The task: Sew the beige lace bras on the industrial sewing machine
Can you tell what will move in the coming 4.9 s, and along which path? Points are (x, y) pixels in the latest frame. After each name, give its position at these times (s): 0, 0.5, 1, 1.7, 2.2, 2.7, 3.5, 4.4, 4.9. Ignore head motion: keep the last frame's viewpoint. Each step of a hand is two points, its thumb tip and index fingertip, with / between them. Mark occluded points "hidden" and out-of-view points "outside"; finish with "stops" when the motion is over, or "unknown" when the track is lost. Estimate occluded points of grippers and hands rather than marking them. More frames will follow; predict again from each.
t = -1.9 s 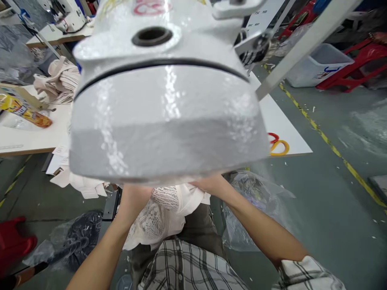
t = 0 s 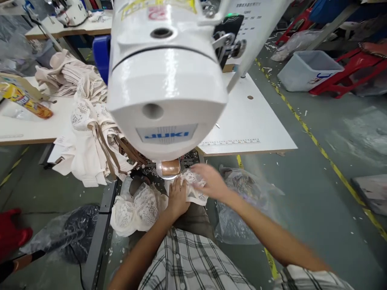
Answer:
beige lace bra: (190, 187) (188, 187) (178, 190) hidden hidden hidden hidden hidden hidden
beige lace bra: (138, 209) (137, 217) (115, 288) (154, 162) (164, 132) hidden (189, 190) (160, 149) (168, 151)
left hand: (188, 201)/(186, 180) (122, 217)/(119, 228) (154, 210)/(152, 218) (162, 171)/(155, 181) (157, 162)/(153, 169) (151, 165)/(137, 175) (211, 239)/(209, 208) (159, 155)/(146, 161) unknown
right hand: (190, 179)/(187, 167) (168, 193)/(167, 181) (175, 252)/(171, 242) (178, 167)/(190, 180) (176, 160)/(181, 167) (183, 199)/(172, 190) (200, 226)/(200, 233) (174, 163)/(180, 165) (174, 160)/(181, 161)

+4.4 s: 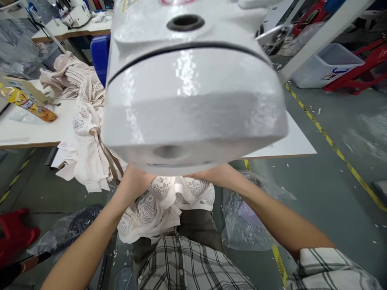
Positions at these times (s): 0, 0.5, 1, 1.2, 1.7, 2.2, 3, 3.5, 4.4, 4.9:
beige lace bra: (178, 190) (178, 189) (177, 188) (178, 186) (186, 186) (190, 209) (176, 193) (176, 193) (183, 185) (210, 196)
right hand: (182, 173)/(189, 175) (182, 170)/(189, 171) (190, 163)/(188, 157) (209, 159)/(193, 154) (222, 168)/(212, 168) (222, 191)/(217, 192) (180, 170)/(202, 176) (185, 171)/(200, 179) (205, 181)/(208, 190) (240, 201)/(241, 211)

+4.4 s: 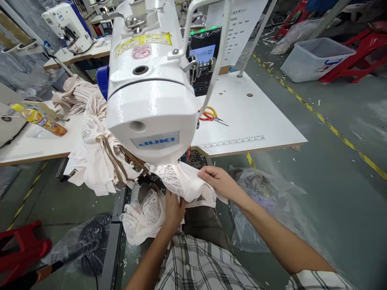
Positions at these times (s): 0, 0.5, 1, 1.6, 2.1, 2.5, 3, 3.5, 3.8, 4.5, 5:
beige lace bra: (183, 182) (210, 191) (198, 188) (194, 188) (194, 188) (194, 188) hidden hidden hidden hidden hidden
beige lace bra: (144, 219) (144, 219) (144, 219) (138, 225) (201, 234) (191, 219) (171, 181) (170, 181) (175, 180) (185, 180) (172, 179)
left hand: (180, 196)/(180, 186) (210, 209)/(199, 186) (175, 206)/(177, 193) (138, 229)/(134, 244) (172, 208)/(170, 217) (191, 202)/(175, 215) (161, 169)/(146, 179) (157, 170)/(143, 180) (155, 168)/(149, 178) (218, 247)/(230, 217) (165, 172)/(149, 183)
right hand: (198, 173)/(203, 182) (231, 189)/(235, 200) (234, 184)/(241, 189) (144, 255)/(146, 235) (206, 247)/(204, 239) (191, 204)/(202, 209) (179, 166)/(194, 172) (185, 179)/(178, 176) (192, 200)/(185, 198) (211, 223)/(212, 231) (181, 174)/(188, 180)

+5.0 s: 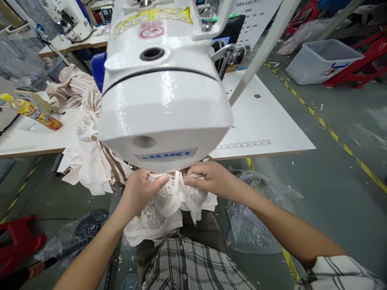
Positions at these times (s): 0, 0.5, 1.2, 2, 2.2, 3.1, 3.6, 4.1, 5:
beige lace bra: (177, 192) (178, 188) (174, 188) (189, 179) (186, 215) (178, 190) (180, 188) (180, 189) (190, 194)
left hand: (166, 178)/(148, 189) (160, 166)/(152, 173) (153, 166)/(148, 171) (148, 174)/(146, 168) (202, 234)/(197, 210) (158, 169)/(158, 178) (184, 213)/(164, 186) (159, 199)/(160, 183) (138, 225)/(134, 240)
right hand: (185, 180)/(191, 186) (179, 173)/(187, 171) unknown

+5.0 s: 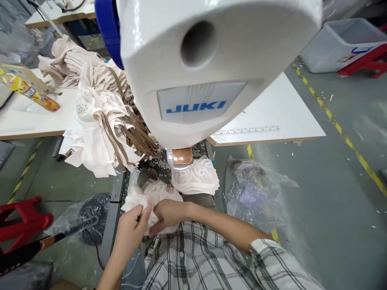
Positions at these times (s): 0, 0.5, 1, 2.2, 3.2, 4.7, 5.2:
beige lace bra: (152, 201) (202, 223) (195, 207) (182, 169) (210, 175) (188, 165) (183, 167)
left hand: (142, 204)/(138, 217) (188, 202)/(185, 206) (195, 183)/(181, 197) (160, 154)/(146, 161) (254, 258)/(251, 206) unknown
right hand: (151, 237)/(156, 221) (218, 242)/(211, 223) (199, 202)/(190, 180) (195, 181)/(183, 174) (224, 228)/(221, 240) (189, 147)/(197, 148) (196, 144)/(192, 138)

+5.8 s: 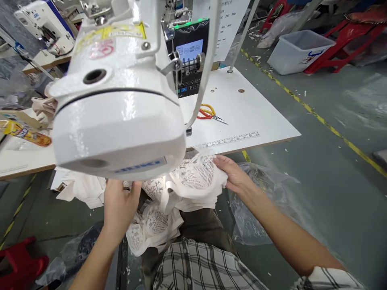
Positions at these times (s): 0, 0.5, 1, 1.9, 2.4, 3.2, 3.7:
beige lace bra: (184, 181) (165, 211) (163, 194) (177, 193) (182, 197) (182, 201) (182, 201)
beige lace bra: (152, 227) (152, 227) (152, 227) (152, 227) (152, 227) (146, 252) (195, 245)
left hand: (141, 181)/(139, 181) (162, 188)/(157, 200) (153, 178)/(148, 184) (186, 208)/(172, 193) (160, 211)/(164, 194) (137, 232)/(140, 235) (186, 224)/(176, 238)
right hand: (208, 164)/(201, 166) (173, 187)/(182, 194) (171, 171)/(179, 177) (187, 175)/(197, 183) (222, 176)/(230, 185) (153, 277)/(163, 265) (200, 234)/(189, 196)

